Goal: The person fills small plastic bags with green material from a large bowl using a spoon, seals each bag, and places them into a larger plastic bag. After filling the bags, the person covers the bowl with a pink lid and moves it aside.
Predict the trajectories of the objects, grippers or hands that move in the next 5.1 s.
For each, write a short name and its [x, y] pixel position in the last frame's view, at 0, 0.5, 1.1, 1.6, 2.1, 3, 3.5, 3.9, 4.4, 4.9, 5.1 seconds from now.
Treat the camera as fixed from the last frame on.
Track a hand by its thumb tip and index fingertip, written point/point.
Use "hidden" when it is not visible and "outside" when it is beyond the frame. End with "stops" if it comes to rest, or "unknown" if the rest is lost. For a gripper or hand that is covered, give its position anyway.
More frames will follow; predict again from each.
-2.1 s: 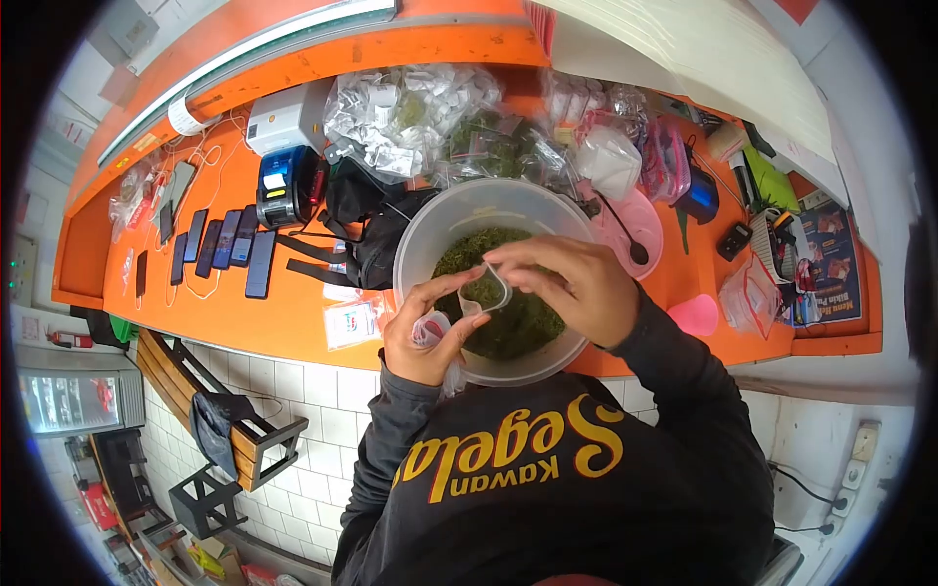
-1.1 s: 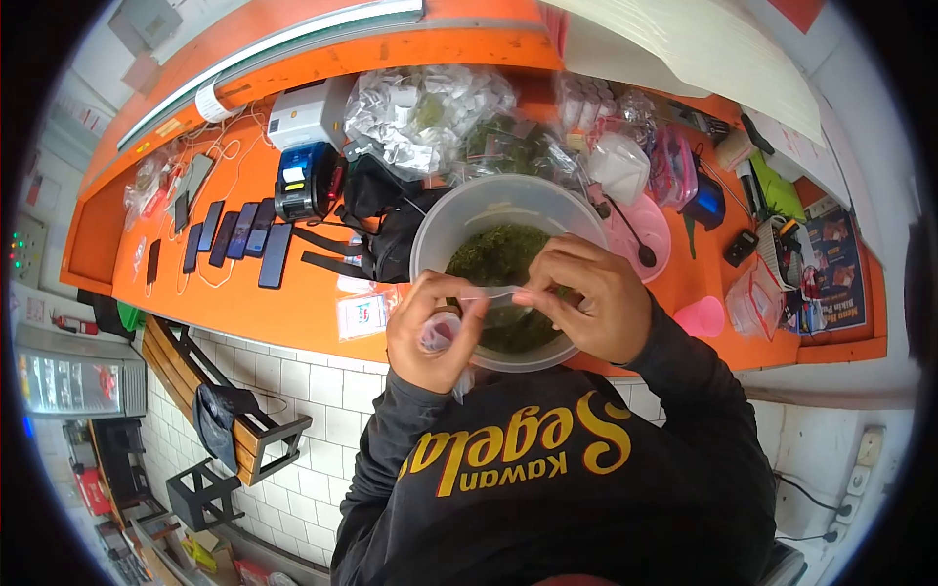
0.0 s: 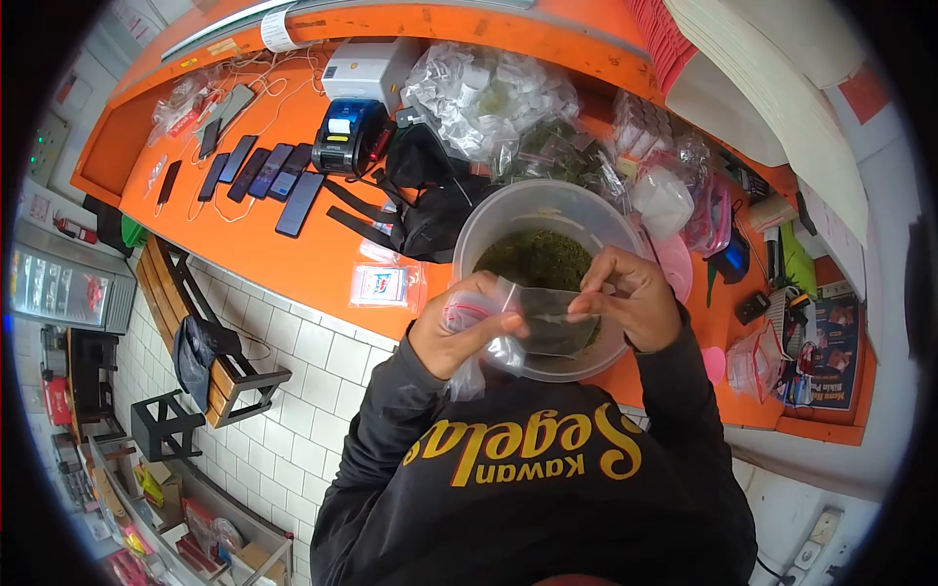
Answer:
bundle of empty zip bags: [469, 334] [506, 328] [461, 325] [413, 384] [386, 378] [496, 307] [497, 322] [488, 316] [499, 291] [464, 303] [463, 308]
long black spoon: [502, 314] [502, 314] [502, 314] [502, 314] [500, 282] [636, 321] hidden hidden hidden [530, 300] hidden
small clear zip bag: [545, 318] [497, 289] [510, 322] [469, 372] [431, 359] [542, 275] [559, 291] [556, 306] [593, 245] hidden hidden
left hand: [515, 321]/[513, 314] [535, 330]/[513, 326] [487, 312]/[492, 301] [458, 401]/[472, 341] [416, 386]/[413, 332] [539, 297]/[523, 251] [540, 313]/[538, 268] [531, 291]/[526, 285] [538, 270]/[526, 255] [494, 278]/[494, 277] [509, 304]/[502, 295]
right hand: [579, 300]/[585, 297] [537, 321]/[540, 303] [524, 355]/[515, 334] [526, 296]/[512, 274] [487, 278]/[496, 293] [622, 355]/[643, 329] [604, 276]/[596, 259] [592, 296]/[591, 286] [608, 249]/[625, 231] [588, 252]/[576, 250] [599, 230]/[610, 210]

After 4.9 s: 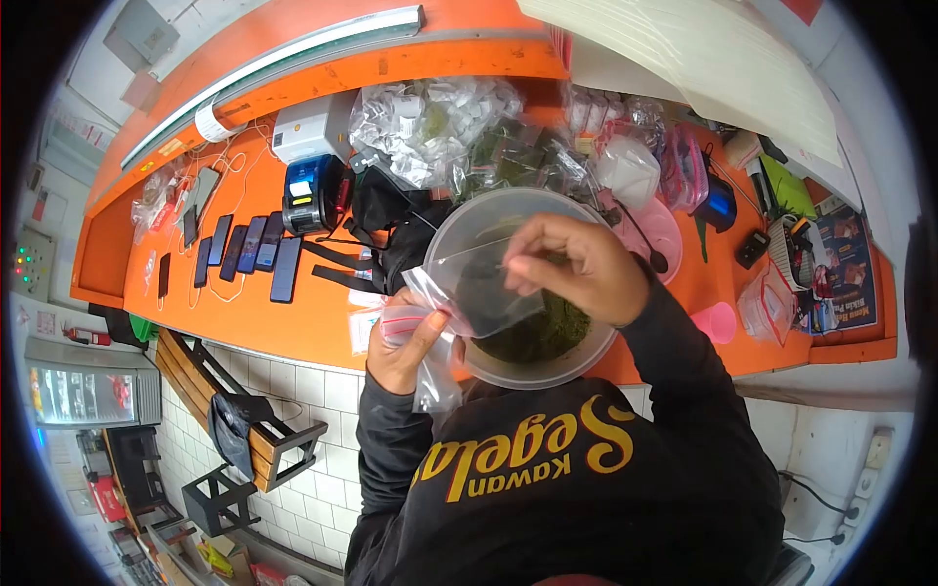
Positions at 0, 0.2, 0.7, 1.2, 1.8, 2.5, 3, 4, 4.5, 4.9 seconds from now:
bundle of empty zip bags: [419, 344] [424, 346] [441, 348] [410, 374] [392, 426] [441, 323] [452, 332] [446, 347] [448, 319] [463, 342]
long black spoon: [481, 325] hidden hidden hidden [469, 302] [588, 235] [565, 272] hidden hidden hidden
small clear zip bag: [481, 289] [486, 298] [474, 298] [464, 347] [439, 417] [487, 295] [496, 292] [504, 315] hidden hidden
left hand: [439, 315]/[443, 312] [466, 332]/[458, 325] [467, 320]/[457, 334] [457, 376]/[457, 325] [428, 449]/[429, 402] [491, 311]/[463, 282] [499, 319]/[472, 281] [490, 317]/[478, 309] [426, 271]/[445, 271] [464, 302]/[466, 294]
right hand: [523, 265]/[515, 264] [531, 238]/[537, 216] [508, 296]/[505, 281] [498, 367]/[477, 353] [472, 325]/[485, 321] [614, 225]/[592, 223] [569, 292]/[561, 261] [536, 310]/[537, 302] [534, 228]/[552, 184] [485, 304]/[487, 282]

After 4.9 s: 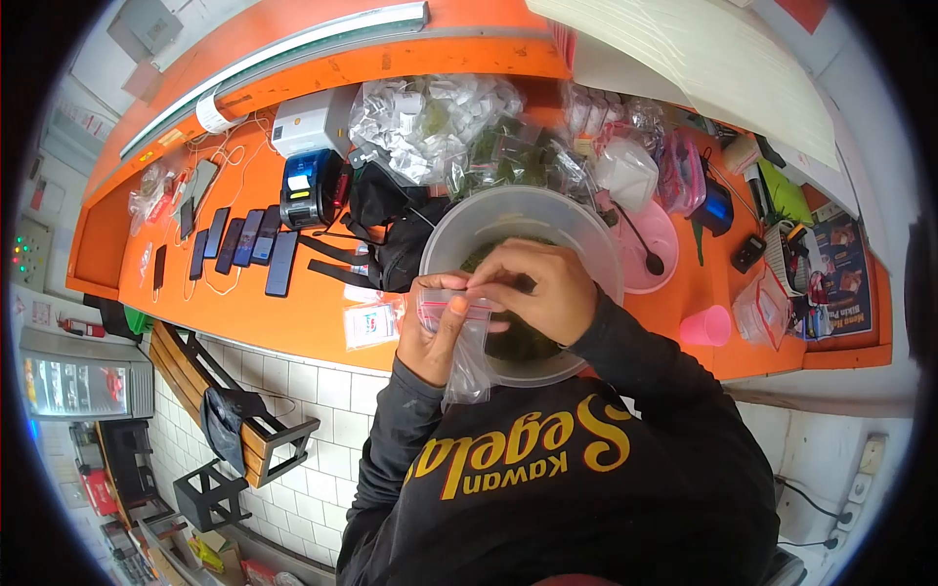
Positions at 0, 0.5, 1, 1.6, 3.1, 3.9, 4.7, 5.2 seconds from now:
bundle of empty zip bags: [460, 337] [405, 331] [439, 340] [449, 350] [448, 360] [411, 372] [371, 406] [424, 327]
long black spoon: hidden [463, 313] hidden hidden hidden hidden [473, 272] [582, 208]
small clear zip bag: hidden [496, 320] [457, 302] [443, 290] [457, 291] [461, 346] [405, 385] [470, 292]
left hand: [462, 296]/[464, 289] [442, 313]/[422, 316] [474, 329]/[463, 323] [475, 324]/[466, 320] [474, 327]/[471, 321] [461, 363]/[461, 324] [395, 411]/[391, 351] [470, 311]/[448, 275]
right hand: [482, 299]/[485, 277] [508, 279]/[506, 274] [477, 323]/[483, 302] [485, 314]/[481, 298] [488, 310]/[486, 305] [506, 361]/[486, 351] [464, 281]/[470, 290] [618, 186]/[599, 187]

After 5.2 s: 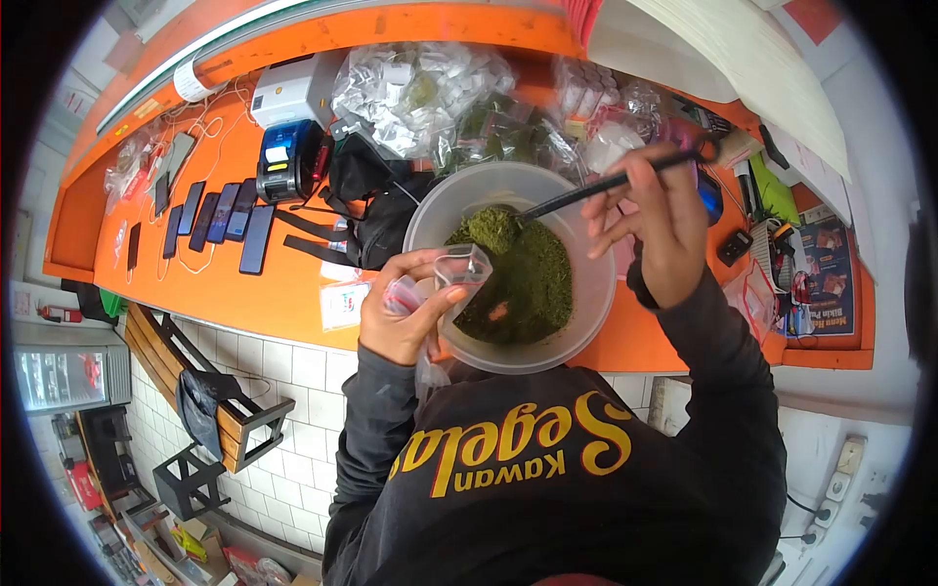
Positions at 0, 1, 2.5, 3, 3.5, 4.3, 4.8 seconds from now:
bundle of empty zip bags: [410, 311] [408, 319] [389, 299] [377, 313] [418, 320] [401, 327] [393, 406]
long black spoon: [594, 189] hidden hidden hidden hidden hidden [453, 288]
small clear zip bag: [462, 274] [495, 281] hidden hidden hidden hidden hidden
small clear zip bag: hidden hidden hidden [431, 328] [418, 286] [456, 316] [444, 392]
left hand: [462, 295]/[437, 254] [465, 295]/[458, 277] [368, 260]/[393, 260] [398, 286]/[394, 285] [462, 313]/[440, 308] [429, 322]/[439, 306] [434, 421]/[437, 370]
right hand: [634, 169]/[611, 169] [535, 258]/[526, 243] [449, 346]/[434, 311] [457, 315]/[455, 303] [468, 297]/[470, 272] [491, 372]/[476, 363] [486, 287]/[480, 258]

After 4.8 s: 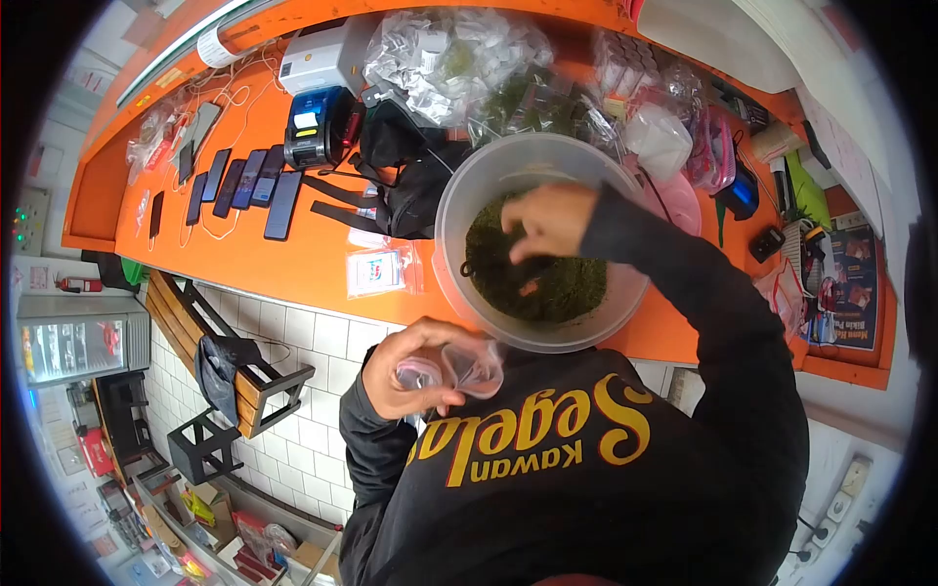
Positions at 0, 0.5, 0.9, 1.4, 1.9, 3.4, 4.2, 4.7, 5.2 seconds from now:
bundle of empty zip bags: [418, 379] [371, 375] [374, 333] [472, 264] [472, 295] [463, 271] [463, 303] [431, 290] [402, 375]
long black spoon: [487, 259] [491, 231] [539, 204] [630, 268] hidden hidden hidden hidden [484, 259]
small clear zip bag: [472, 368] [426, 353] [427, 296] [519, 233] [539, 247] hidden hidden hidden hidden
small clear zip bag: hidden hidden hidden hidden hidden hidden [509, 246] [498, 290] [458, 360]
left hand: [460, 398]/[466, 345] [399, 382]/[396, 327] [409, 321]/[388, 269] [524, 257]/[491, 215] [527, 284]/[502, 235] [449, 215]/[469, 219] [514, 290]/[498, 295] [467, 284]/[470, 264] [452, 393]/[467, 337]
right hand: [521, 260]/[515, 231] [483, 238]/[491, 244] [570, 154]/[558, 172] [631, 303]/[643, 279] [585, 231]/[572, 218] [515, 240]/[520, 203] [526, 279]/[528, 268] [533, 331]/[514, 315] [509, 259]/[498, 225]

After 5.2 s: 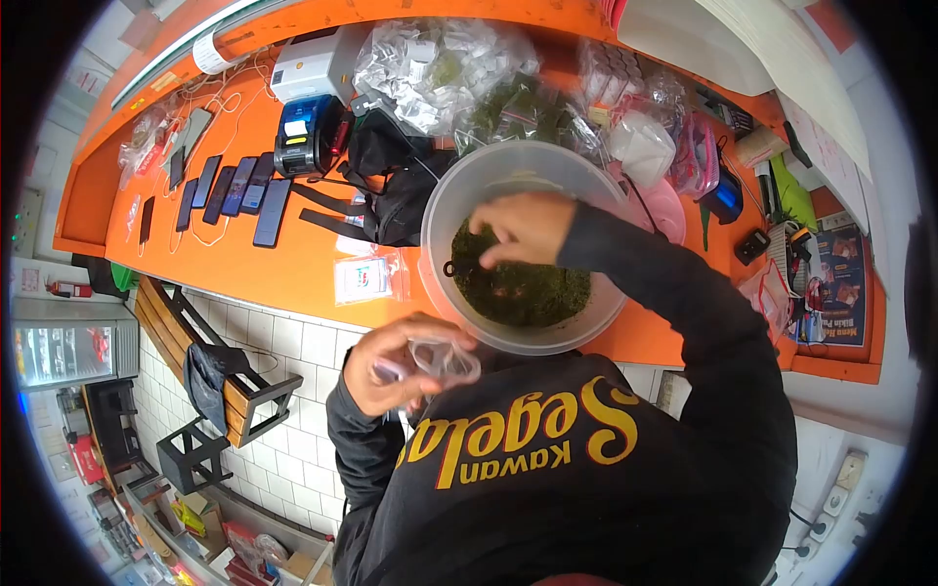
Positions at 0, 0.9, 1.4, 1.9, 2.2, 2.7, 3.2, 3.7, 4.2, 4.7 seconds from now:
bundle of empty zip bags: [388, 375] [368, 342] [447, 265] [453, 286] [454, 304] [448, 295] [460, 262] [453, 277] [431, 291] [444, 300]
long black spoon: [469, 264] [514, 212] [591, 280] [590, 235] [565, 261] [516, 307] stops
small clear zip bag: [444, 360] [408, 317] [502, 253] [511, 241] [521, 260] [521, 260] [539, 230] hidden hidden hidden
small clear zip bag: hidden hidden hidden hidden hidden hidden hidden [475, 281] [528, 273] [490, 245]
left hand: [438, 392]/[452, 338] [379, 331]/[392, 286] [504, 258]/[484, 220] [506, 273]/[485, 226] [513, 283]/[499, 241] [489, 255]/[485, 247] [506, 244]/[496, 227] [449, 224]/[448, 243] [484, 274]/[477, 269] [495, 278]/[473, 285]
right hand: [493, 263]/[482, 231] [523, 186]/[521, 203] [583, 303]/[596, 277] [588, 247]/[582, 219] [560, 240]/[545, 224] [560, 250]/[560, 239] [566, 220]/[573, 202] [504, 247]/[511, 237] [527, 246]/[519, 233] [509, 279]/[513, 257]

